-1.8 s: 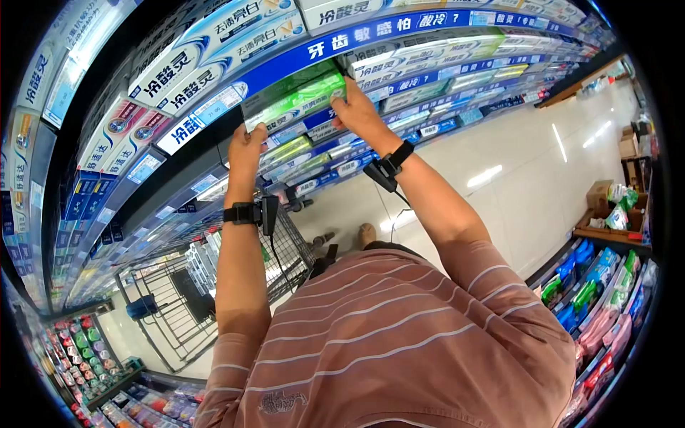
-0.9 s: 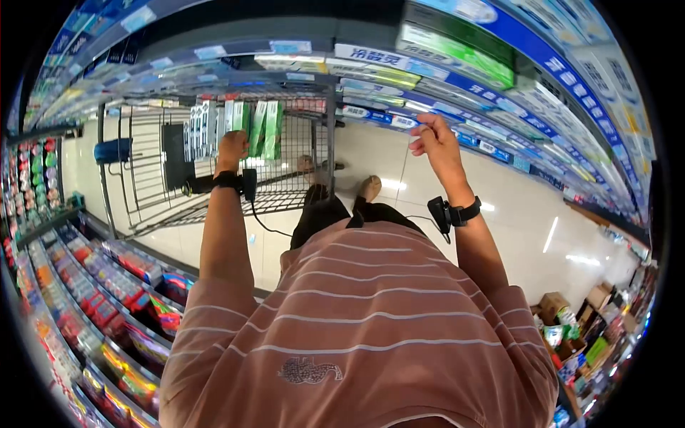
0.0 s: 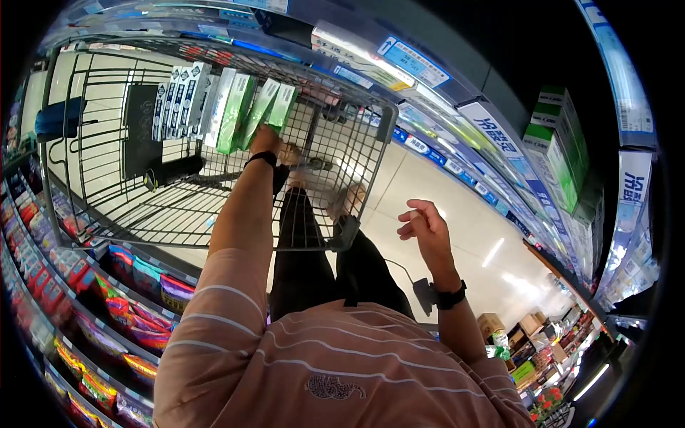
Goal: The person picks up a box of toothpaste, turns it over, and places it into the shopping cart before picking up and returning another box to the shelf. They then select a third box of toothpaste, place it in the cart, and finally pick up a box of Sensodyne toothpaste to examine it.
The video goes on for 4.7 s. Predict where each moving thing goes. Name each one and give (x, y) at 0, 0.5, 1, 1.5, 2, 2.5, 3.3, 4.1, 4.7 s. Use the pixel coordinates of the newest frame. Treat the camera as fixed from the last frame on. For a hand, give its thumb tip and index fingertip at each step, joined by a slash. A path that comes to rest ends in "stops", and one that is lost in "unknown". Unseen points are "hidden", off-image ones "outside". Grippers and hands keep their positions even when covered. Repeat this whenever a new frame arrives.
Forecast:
green and white toothpaste box: (278, 111) (298, 153) (430, 202) (509, 245) (523, 245) (523, 240) (518, 241) (512, 238) (517, 230)
left hand: (279, 137)/(264, 129) (294, 174)/(302, 170) (463, 285)/(468, 233) (525, 266)/(522, 222) (535, 262)/(528, 231) (537, 267)/(530, 233) (526, 268)/(529, 230) (505, 275)/(524, 233) (512, 269)/(533, 227)
right hand: (415, 214)/(409, 205) (419, 223)/(412, 205) (484, 279)/(475, 227) (543, 298)/(531, 269) (556, 290)/(543, 273) (555, 282)/(539, 266) (554, 286)/(552, 259) (538, 291)/(543, 261) (545, 283)/(544, 256)

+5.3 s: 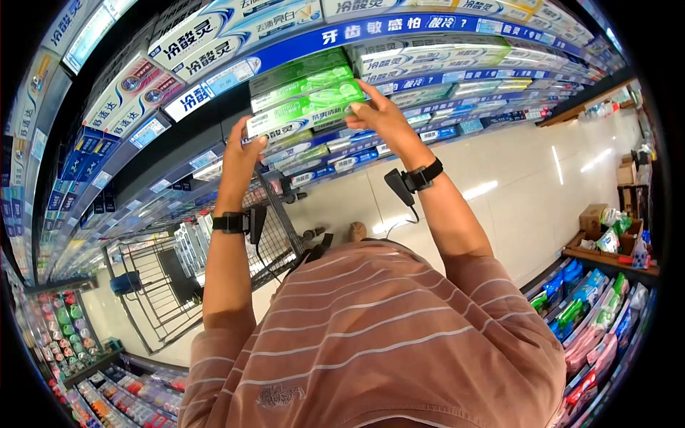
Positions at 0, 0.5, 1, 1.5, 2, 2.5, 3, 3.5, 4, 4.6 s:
green and white toothpaste box: (305, 113) (306, 97) (302, 96) (300, 95) (301, 88) (302, 88) stops
left hand: (264, 138)/(253, 119) (268, 121)/(255, 103) (266, 122)/(251, 106) (264, 117)/(252, 105) (266, 111)/(253, 98) (253, 88)/(242, 88) (247, 95)/(253, 101) (249, 82)/(249, 81) (197, 176)/(208, 173) (226, 234)/(221, 234)
right hand: (354, 104)/(355, 84) (349, 92)/(350, 74) (342, 92)/(349, 76) (342, 90)/(346, 73) (337, 91)/(346, 72) (339, 93)/(353, 74) (368, 126)/(378, 108) (364, 144)/(373, 126) (314, 167)/(317, 152) (260, 196)/(260, 190)

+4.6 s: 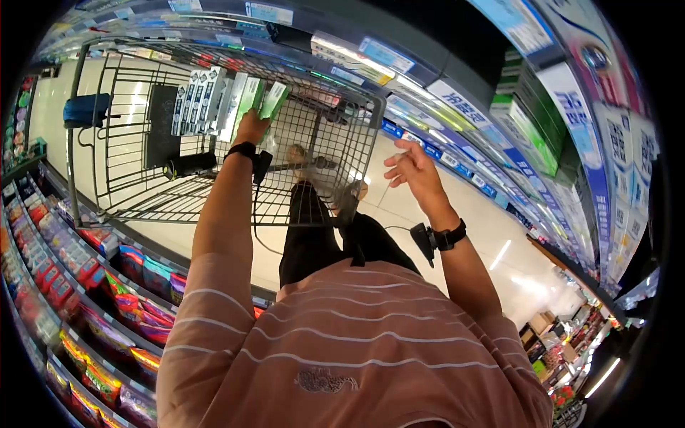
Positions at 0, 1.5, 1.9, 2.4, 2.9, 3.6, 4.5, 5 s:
green and white toothpaste box: (247, 107) (249, 104) (250, 105) (281, 122) (493, 182) (552, 236) (552, 247) (549, 234)
left hand: (268, 120)/(258, 114) (262, 97)/(261, 83) (254, 101)/(255, 79) (268, 108)/(244, 78) (460, 131)/(443, 96) (538, 195)/(528, 181) (532, 226)/(520, 217) (535, 215)/(523, 207)
right hand: (401, 158)/(396, 145) (372, 168)/(368, 159) (374, 171)/(369, 164) (397, 176)/(392, 161) (529, 257)/(510, 218) (569, 269)/(561, 242) (572, 270)/(567, 240) (568, 257)/(563, 226)

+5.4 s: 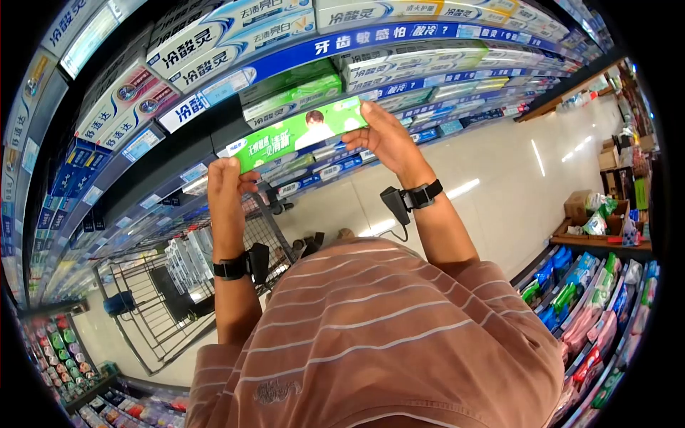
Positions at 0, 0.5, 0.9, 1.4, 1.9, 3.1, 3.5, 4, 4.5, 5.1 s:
green and white toothpaste box: (298, 133) (318, 129) (327, 133) (315, 132) (297, 138) (302, 146) (304, 138) (297, 145) stops
left hand: (230, 160)/(237, 162) (244, 153)/(248, 153) (242, 141)/(252, 145) (242, 150)/(244, 145) (227, 163)/(232, 161) (242, 185)/(232, 155) (238, 173)/(236, 150) (246, 179)/(239, 151) (249, 178)/(237, 148) (256, 174)/(241, 154)
right hand: (368, 104)/(347, 106) (387, 109)/(367, 102) (394, 108)/(376, 100) (385, 119)/(374, 100) (368, 126)/(355, 109) (370, 129)/(355, 103) (366, 123)/(356, 103) (359, 121)/(348, 112) (356, 122)/(344, 104) (348, 123)/(343, 111)

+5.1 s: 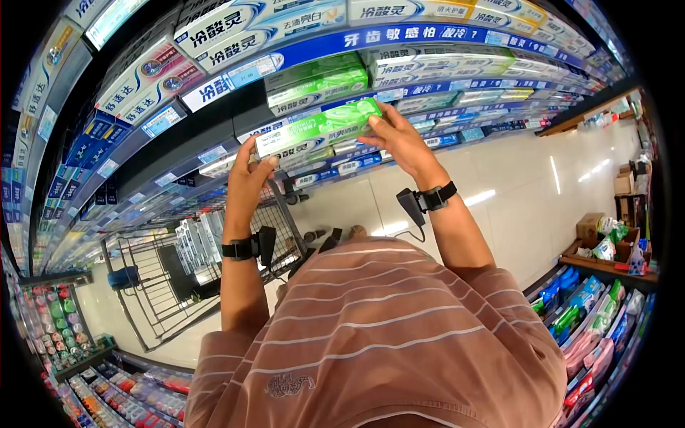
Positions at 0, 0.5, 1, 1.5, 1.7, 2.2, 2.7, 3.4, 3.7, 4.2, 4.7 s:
green and white toothpaste box: (318, 129) (307, 85) (310, 73) stops
green and white toothpaste box: hidden hidden (238, 231) (238, 231) (238, 231) (238, 231) (238, 231) (236, 223) (238, 221) (230, 234) (221, 219)
left hand: (275, 159)/(261, 138) (262, 108)/(254, 95) (265, 90)/(260, 87) (268, 84)/(262, 82) (270, 84)/(262, 85) (237, 164)/(238, 160) (222, 238)/(220, 239) (236, 234)/(230, 233) (237, 235)/(231, 234) (223, 236)/(227, 244) (208, 232)/(219, 225)
right hand: (373, 116)/(368, 105) (350, 79)/(358, 61) (355, 107)/(362, 87) (362, 117)/(367, 99) (359, 123)/(363, 104) (338, 153)/(338, 143) (289, 189)/(288, 184) (253, 218)/(255, 216) (259, 228)/(260, 227) (255, 220)/(253, 218) (248, 196)/(247, 194)

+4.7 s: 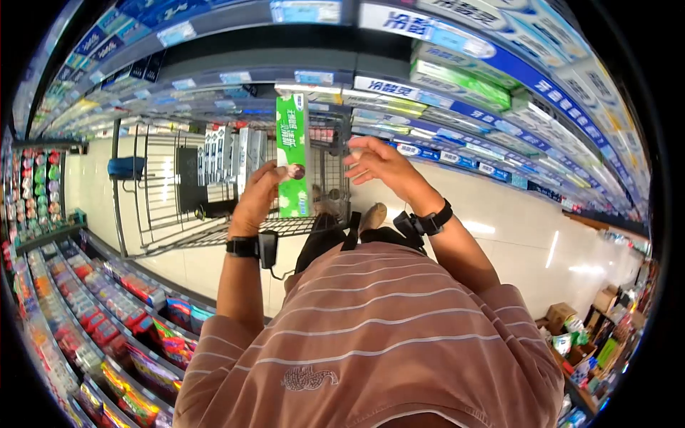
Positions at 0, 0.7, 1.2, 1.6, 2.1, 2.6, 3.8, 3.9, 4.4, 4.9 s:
green and white toothpaste box: (293, 155) (435, 126) (472, 140) (470, 141) (468, 139) (477, 135) (462, 137) (461, 137) (460, 142) (454, 133)
left hand: (283, 169)/(291, 162) (375, 100)/(394, 93) (424, 104)/(435, 100) (417, 103)/(429, 122) (415, 97)/(423, 114) (437, 96)/(440, 110) (420, 103)/(419, 129) (420, 104)/(419, 128) (418, 112)/(421, 128) (411, 124)/(405, 106)
right hand: (358, 154)/(349, 147) (503, 161)/(483, 148) (543, 170)/(514, 164) (542, 171)/(511, 160) (549, 171)/(512, 166) (546, 164)/(513, 160) unknown

